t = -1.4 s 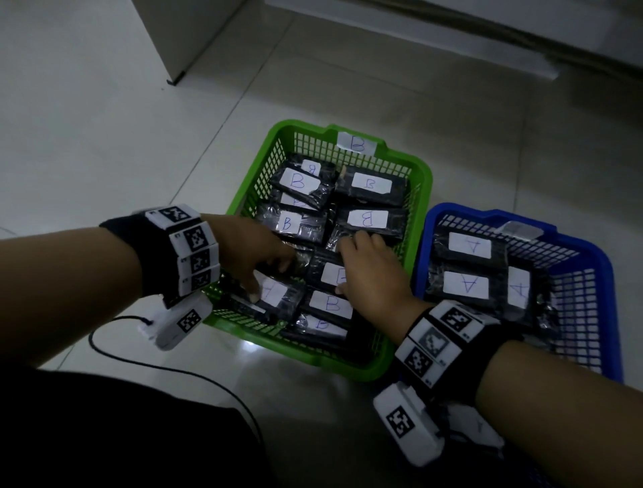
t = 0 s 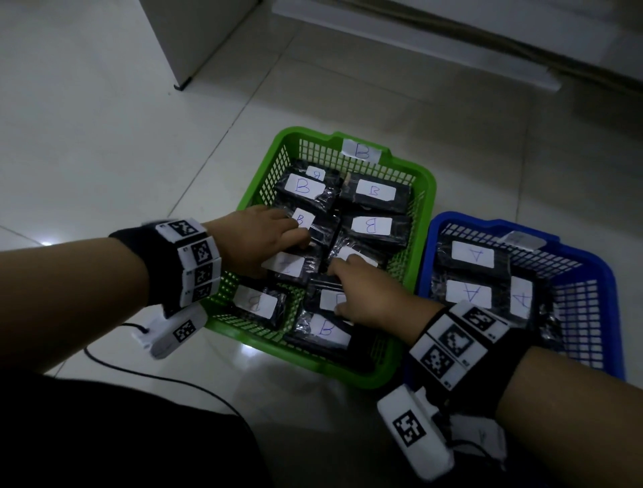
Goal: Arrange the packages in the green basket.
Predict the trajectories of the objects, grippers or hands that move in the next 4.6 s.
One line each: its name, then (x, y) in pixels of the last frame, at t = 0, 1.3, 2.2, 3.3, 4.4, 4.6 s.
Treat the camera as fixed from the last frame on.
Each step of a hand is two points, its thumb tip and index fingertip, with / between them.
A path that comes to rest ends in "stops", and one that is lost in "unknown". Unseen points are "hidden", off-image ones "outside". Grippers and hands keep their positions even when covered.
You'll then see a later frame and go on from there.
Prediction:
black package with white B label: (303, 220) (300, 217) (300, 217) (305, 216) stops
black package with faint lettered label: (287, 265) (274, 273) (280, 272) stops
left hand: (267, 283)/(297, 239) (249, 289)/(286, 247) (265, 259)/(289, 255) (296, 230)/(314, 234) (294, 217)/(306, 225) (291, 221)/(301, 227)
right hand: (335, 307)/(329, 274) (325, 311)/(326, 300) (323, 258)/(325, 254) (390, 243)/(376, 226) (374, 222)/(381, 191) (361, 227)/(369, 191)

